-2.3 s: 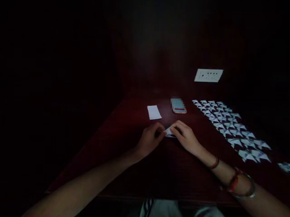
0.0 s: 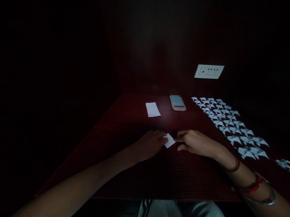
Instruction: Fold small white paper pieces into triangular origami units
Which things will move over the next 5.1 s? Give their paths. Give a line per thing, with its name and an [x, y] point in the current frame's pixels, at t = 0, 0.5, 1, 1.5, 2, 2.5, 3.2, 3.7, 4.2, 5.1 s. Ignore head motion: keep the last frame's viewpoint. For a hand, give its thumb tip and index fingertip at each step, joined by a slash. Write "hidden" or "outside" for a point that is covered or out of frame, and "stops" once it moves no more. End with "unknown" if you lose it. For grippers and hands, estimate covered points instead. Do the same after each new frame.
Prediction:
left hand: [163, 144]/[169, 142] [162, 146]/[170, 142] [160, 145]/[168, 143] [160, 143]/[166, 142] [162, 146]/[168, 142] [158, 143]/[170, 141] [158, 143]/[169, 142] [160, 142]/[171, 140] [159, 139]/[172, 140] [159, 139]/[170, 140]
right hand: [179, 147]/[175, 145] [175, 143]/[170, 138] [174, 141]/[176, 142] [174, 145]/[176, 142] [177, 142]/[170, 139] [175, 138]/[172, 140] [172, 137]/[171, 137] [170, 134]/[171, 136] [170, 134]/[171, 134] [176, 140]/[167, 141]

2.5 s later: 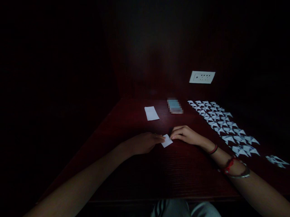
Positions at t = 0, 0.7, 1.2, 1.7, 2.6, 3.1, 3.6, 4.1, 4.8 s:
small folded white paper: [166, 141] [166, 141] [166, 140] [166, 140] [165, 140] [164, 139] [165, 135] [167, 136] [167, 136]
right hand: [174, 138]/[171, 140] [171, 137]/[169, 138] [169, 135]/[170, 137] [168, 136]/[170, 135] [174, 140]/[166, 141] [176, 135]/[169, 137] [173, 139]/[169, 141] [171, 134]/[168, 132] [171, 135]/[169, 135]

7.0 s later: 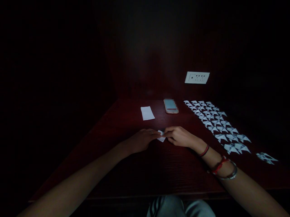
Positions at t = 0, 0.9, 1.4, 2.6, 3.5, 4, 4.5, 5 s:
right hand: [169, 138]/[162, 138] [167, 138]/[161, 136] [168, 137]/[164, 138] [164, 130]/[166, 134] [166, 131]/[166, 133] [164, 131]/[165, 132] [167, 136]/[162, 137] [166, 138]/[160, 138]

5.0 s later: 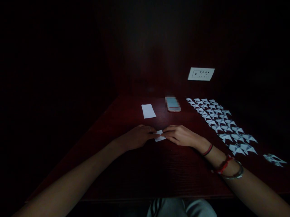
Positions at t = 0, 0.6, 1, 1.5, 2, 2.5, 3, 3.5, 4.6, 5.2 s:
left hand: [149, 136]/[162, 136] [147, 136]/[161, 136] [145, 138]/[160, 136] [153, 139]/[159, 139] [152, 139]/[161, 136] [151, 140]/[164, 138] [151, 140]/[165, 138] [148, 138]/[163, 134] [156, 141]/[167, 137] [156, 140]/[166, 138]
right hand: [168, 138]/[162, 137] [168, 137]/[164, 139] [170, 133]/[164, 131] [169, 137]/[163, 137] [171, 140]/[164, 139] [166, 131]/[162, 128] [166, 132]/[165, 132] [169, 135]/[167, 137] [172, 135]/[166, 136] [174, 134]/[167, 133]

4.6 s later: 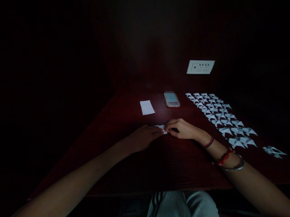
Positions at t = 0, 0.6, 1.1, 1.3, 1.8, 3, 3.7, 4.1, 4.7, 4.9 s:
left hand: [155, 137]/[166, 133] [155, 137]/[165, 134] [155, 137]/[166, 133] [155, 137]/[166, 134] [153, 137]/[165, 134] [156, 134]/[155, 135] [154, 127]/[157, 127] [157, 137]/[162, 135] [158, 135]/[161, 132] [159, 134]/[159, 126]
right hand: [170, 131]/[165, 133] [173, 130]/[166, 129] [170, 132]/[162, 132] [171, 131]/[163, 132] [174, 129]/[165, 129] [168, 134]/[167, 135] [165, 129]/[162, 128] [167, 131]/[165, 129] [167, 133]/[166, 129] [166, 133]/[165, 129]

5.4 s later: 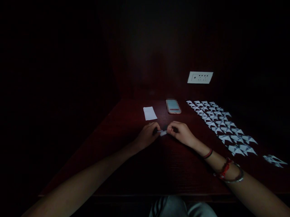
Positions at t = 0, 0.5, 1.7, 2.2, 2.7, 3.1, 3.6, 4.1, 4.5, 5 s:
small folded white paper: [163, 133] [167, 141] stops
left hand: [160, 132]/[160, 131] [161, 148]/[168, 145] [160, 150]/[168, 143] [158, 146]/[168, 143] [158, 146]/[167, 143] [158, 146]/[168, 142] [160, 146]/[169, 142] [159, 146]/[169, 142] [158, 146]/[168, 142] [158, 142]/[169, 143]
right hand: [169, 131]/[168, 132] [173, 135]/[169, 135] [172, 141]/[168, 141] [173, 140]/[170, 142] [172, 142]/[171, 145] [172, 144]/[172, 146] [173, 143]/[172, 146] [175, 145]/[170, 146] [178, 143]/[174, 145] [173, 141]/[168, 140]

